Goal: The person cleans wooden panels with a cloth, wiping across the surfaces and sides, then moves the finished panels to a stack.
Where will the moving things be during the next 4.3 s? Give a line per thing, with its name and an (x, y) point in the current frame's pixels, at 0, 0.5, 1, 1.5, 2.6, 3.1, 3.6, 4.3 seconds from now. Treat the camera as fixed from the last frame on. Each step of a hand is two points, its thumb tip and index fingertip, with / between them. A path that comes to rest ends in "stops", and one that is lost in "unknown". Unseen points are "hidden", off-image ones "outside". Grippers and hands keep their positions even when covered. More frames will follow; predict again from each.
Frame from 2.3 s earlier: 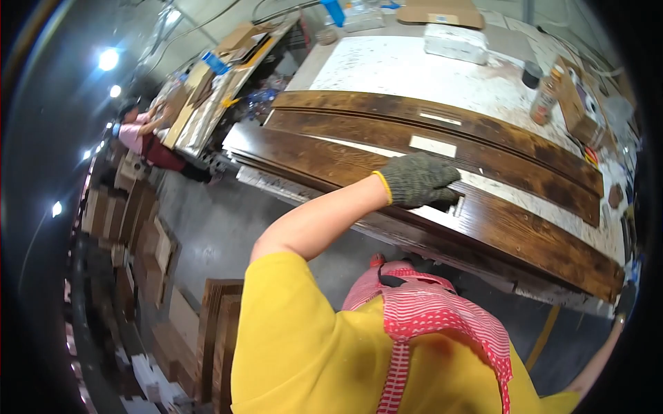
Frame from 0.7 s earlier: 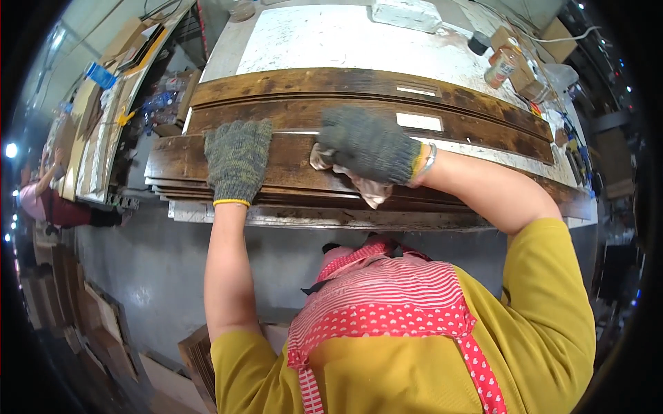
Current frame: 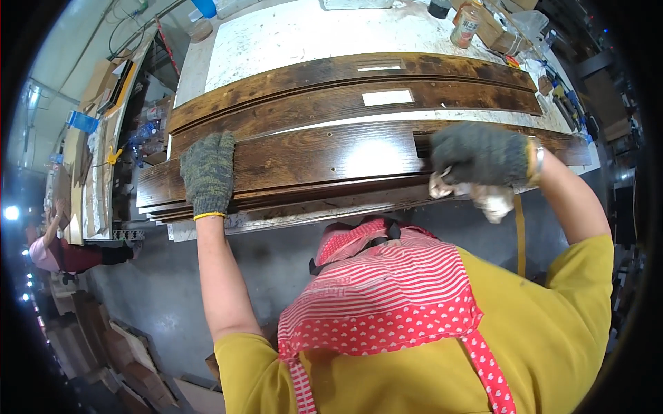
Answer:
stained white cloth: (479, 195) (328, 115) (191, 184) (148, 195) (150, 178) (202, 186) (189, 141) (566, 201)
left hand: (222, 147)/(221, 136) (353, 144)/(344, 106) (190, 174)/(182, 176) (148, 193)/(142, 190) (170, 160)/(164, 159) (214, 163)/(208, 151) (176, 119)/(165, 101) (432, 138)/(420, 114)
right hand: (454, 191)/(445, 177) (438, 123)/(416, 88) (437, 140)/(429, 114) (447, 145)/(437, 117) (443, 145)/(434, 118) (442, 146)/(433, 121) (439, 148)/(438, 113) (585, 202)/(585, 194)

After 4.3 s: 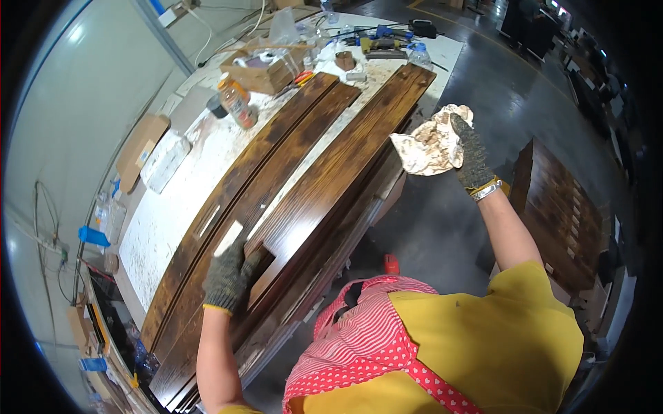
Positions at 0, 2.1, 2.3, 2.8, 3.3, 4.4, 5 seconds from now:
stained white cloth: (433, 143) (402, 56) (376, 76) (223, 233) (166, 394) (245, 291) (248, 243)
small flat brush: (356, 77) hidden hidden hidden hidden (353, 86) (375, 63)
left hand: (258, 257)/(242, 243) (274, 278)/(253, 257) (288, 281)/(253, 248) (255, 249)/(221, 227) (156, 391)/(156, 391) (236, 281)/(227, 281) (236, 235)/(231, 231)
right hand: (452, 117)/(445, 109) (411, 61)/(401, 49) (386, 65)/(371, 53) (293, 183)/(272, 165) (319, 175)/(311, 160) (362, 85)/(358, 75) (382, 59)/(375, 65)

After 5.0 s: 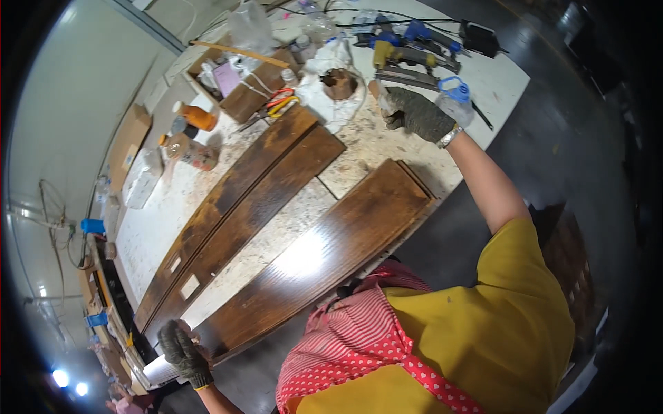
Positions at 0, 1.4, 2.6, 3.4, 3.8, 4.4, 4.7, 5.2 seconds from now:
stained white cloth: (191, 337) (249, 306) (159, 339) (160, 340) (161, 340) (162, 341) (165, 341) (171, 345)
small flat brush: (381, 98) (449, 178) (381, 249) (311, 301) (359, 271) (304, 298) (262, 324) (247, 331)
left hand: (181, 332)/(178, 326) (283, 279)/(274, 269) (151, 339)/(150, 336) (152, 338)/(151, 335) (152, 338)/(151, 334) (154, 339)/(152, 335) (154, 337)/(152, 333) (158, 337)/(157, 332)
right hand: (388, 101)/(379, 104) (452, 192)/(454, 164) (368, 258)/(384, 241) (315, 314)/(320, 290) (361, 281)/(364, 253) (305, 305)/(306, 289) (270, 329)/(262, 317) (257, 338)/(248, 330)

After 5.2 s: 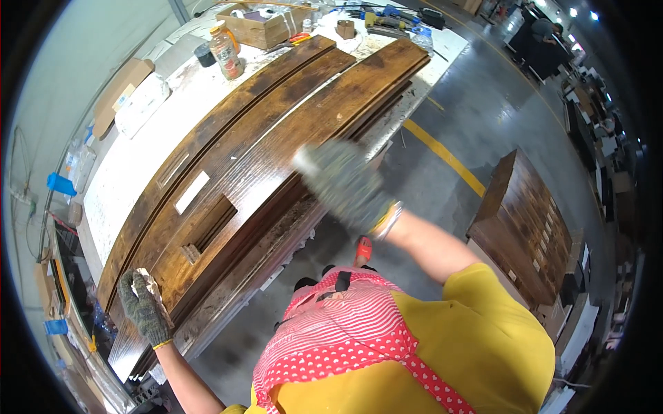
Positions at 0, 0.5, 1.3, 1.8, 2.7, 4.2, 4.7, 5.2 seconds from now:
stained white cloth: (151, 291) (157, 283) (162, 286) (294, 118) (321, 106) (283, 83) stops
small flat brush: (305, 160) (259, 209) (429, 106) (369, 32) (372, 42) (412, 34) (390, 44) (371, 28)
left hand: (134, 275)/(132, 271) (139, 270)/(134, 265) (131, 270)/(130, 256) (359, 90)/(351, 85) (389, 90)/(380, 81) (290, 16)/(287, 18) (333, 30)/(317, 33) (320, 33)/(321, 38)
right hand: (314, 175)/(309, 155) (267, 221)/(262, 207) (445, 105)/(428, 101) (377, 30)/(368, 29) (388, 51)/(374, 34) (423, 42)/(411, 45) (398, 41)/(389, 44) (378, 30)/(371, 31)

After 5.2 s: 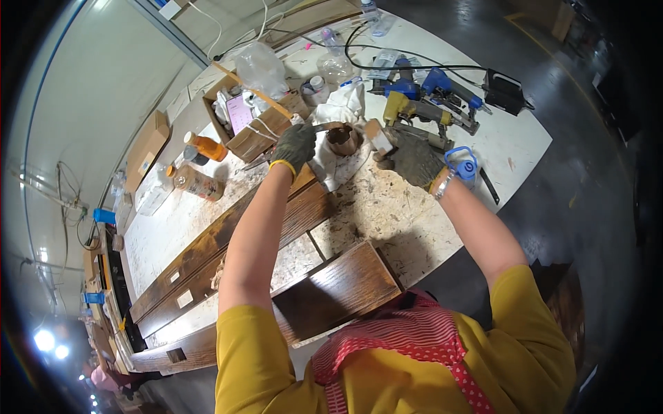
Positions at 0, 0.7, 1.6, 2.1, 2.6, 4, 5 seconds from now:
small flat brush: (378, 138) (344, 121) (365, 136) (358, 146) (360, 149) (354, 136) (422, 204)
thin metal scraper blade: (326, 126) (316, 133) (328, 128) (330, 143) (337, 150) (327, 132) (299, 130)
left hand: (316, 128)/(318, 135) (301, 136)/(302, 148) (314, 137)/(315, 146) (323, 146)/(325, 157) (325, 149)/(328, 161) (331, 133)/(326, 135) (308, 137)/(301, 134)
right hand: (387, 144)/(378, 141) (348, 127)/(350, 113) (368, 140)/(361, 132) (368, 139)/(355, 139) (370, 143)/(360, 147) (364, 145)/(360, 131) (429, 207)/(423, 194)

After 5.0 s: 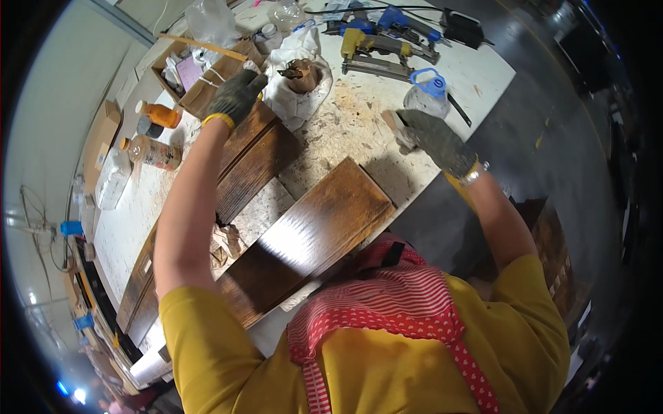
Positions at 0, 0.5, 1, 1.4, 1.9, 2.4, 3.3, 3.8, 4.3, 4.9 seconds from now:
small flat brush: (398, 127) (418, 195) (371, 237) (334, 276) (244, 332) (207, 353) (174, 370) (190, 353) (172, 367) (152, 374)
left hand: (271, 76)/(262, 78) (221, 302)/(217, 280) (220, 286)/(210, 265) (151, 306)/(144, 291) (142, 337)/(137, 326) (138, 334)/(131, 325) (133, 348)/(130, 340) (133, 348)/(130, 339) (129, 349)/(126, 342) (133, 349)/(133, 343)
right hand: (406, 127)/(396, 119) (421, 212)/(427, 187) (363, 250)/(371, 225) (322, 286)/(329, 268) (245, 335)/(240, 329) (213, 357)/(200, 349) (183, 372)/(176, 366) (194, 357)/(189, 352) (175, 368)/(170, 365) (157, 377)/(154, 375)

